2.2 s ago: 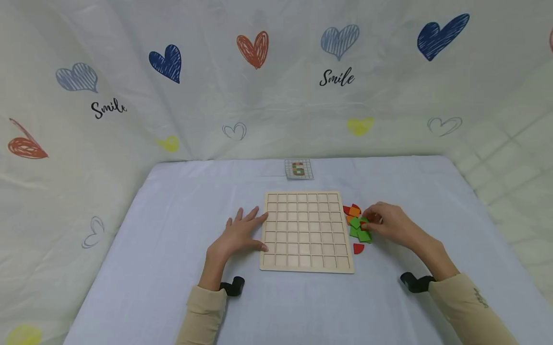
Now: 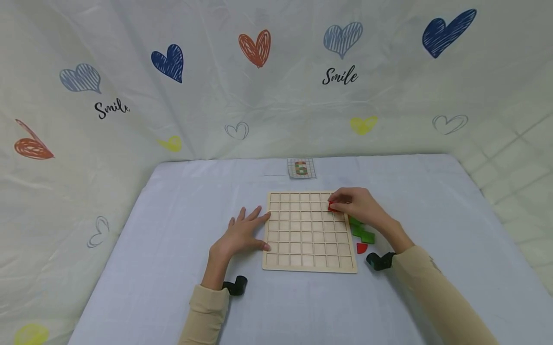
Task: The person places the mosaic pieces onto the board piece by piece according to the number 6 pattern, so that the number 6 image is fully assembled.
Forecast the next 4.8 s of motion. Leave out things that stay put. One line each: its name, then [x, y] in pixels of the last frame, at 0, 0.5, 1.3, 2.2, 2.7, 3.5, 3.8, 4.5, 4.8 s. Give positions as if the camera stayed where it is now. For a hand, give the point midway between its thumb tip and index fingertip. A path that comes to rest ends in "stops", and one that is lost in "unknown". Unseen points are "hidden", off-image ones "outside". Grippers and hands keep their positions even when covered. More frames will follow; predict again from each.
red quarter-circle tile: [332, 205] [319, 205] [314, 206] stops
right hand: [337, 205] [324, 203] [321, 203] [345, 206] [359, 214] [365, 215] stops

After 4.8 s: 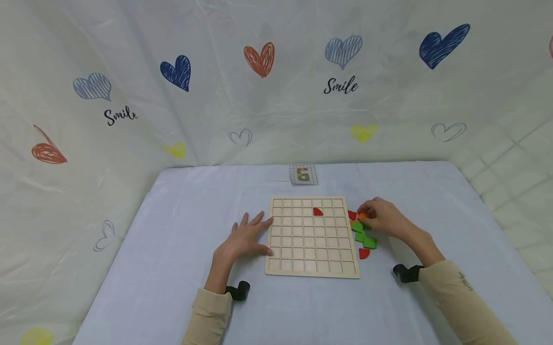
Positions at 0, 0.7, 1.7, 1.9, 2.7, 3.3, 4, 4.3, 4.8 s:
orange square tile: [362, 217] [367, 216] [349, 212] [344, 211] [330, 210] [316, 210] [306, 210] stops
right hand: [367, 218] [370, 218] [357, 211] [352, 211] [337, 210] [325, 211] [314, 211] stops

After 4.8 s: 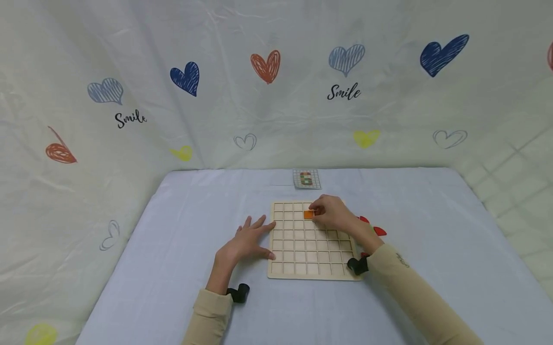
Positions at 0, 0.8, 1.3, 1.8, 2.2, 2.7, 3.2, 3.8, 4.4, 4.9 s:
red quarter-circle tile: [364, 219] hidden hidden [363, 219] [364, 218] [362, 217] [362, 215] [351, 215] [334, 214] [321, 213]
right hand: [319, 216] [349, 218] [360, 224] [369, 220] [368, 221] [367, 220] [366, 218] [355, 216] [338, 213] [326, 213]

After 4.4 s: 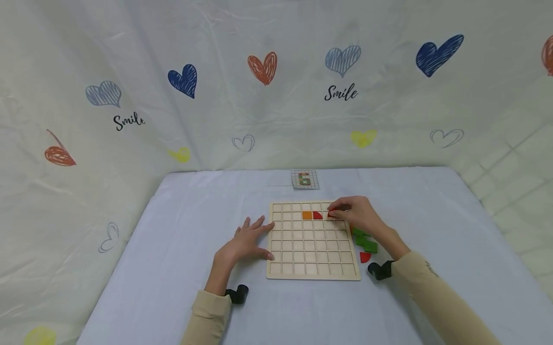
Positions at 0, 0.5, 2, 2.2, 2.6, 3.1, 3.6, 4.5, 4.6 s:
red quarter-circle tile: [332, 214] [319, 213] [297, 216] stops
right hand: [336, 213] [324, 213] [302, 214] [302, 215] [307, 213] [330, 214] [352, 220] [363, 232] [363, 232]

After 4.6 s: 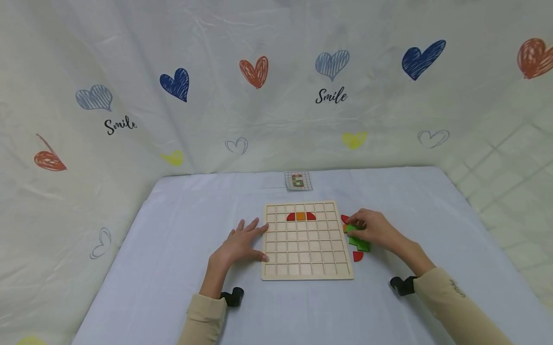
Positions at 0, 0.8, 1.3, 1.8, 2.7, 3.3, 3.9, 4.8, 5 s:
green square tile: [350, 229] [353, 225] [353, 223] [341, 221] [323, 220] [310, 222] [300, 224] [291, 226] [291, 225]
right hand: [355, 231] [355, 226] [356, 223] [347, 220] [330, 221] [318, 224] [308, 226] [299, 227] [299, 228]

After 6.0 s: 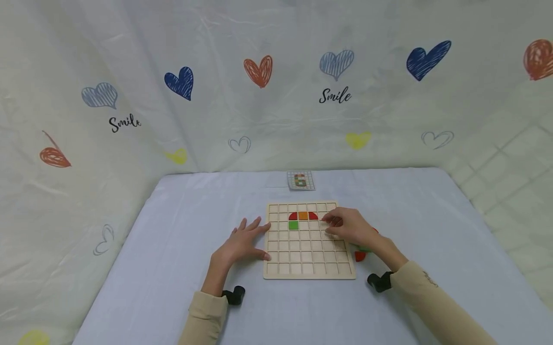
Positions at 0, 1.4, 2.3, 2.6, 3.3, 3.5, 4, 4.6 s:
orange square tile: hidden [351, 227] [349, 225] [345, 223] [329, 224] [324, 225] [310, 229] [299, 231]
right hand: [332, 227] [356, 229] [355, 223] [353, 223] [338, 226] [333, 227] [320, 230] [307, 232]

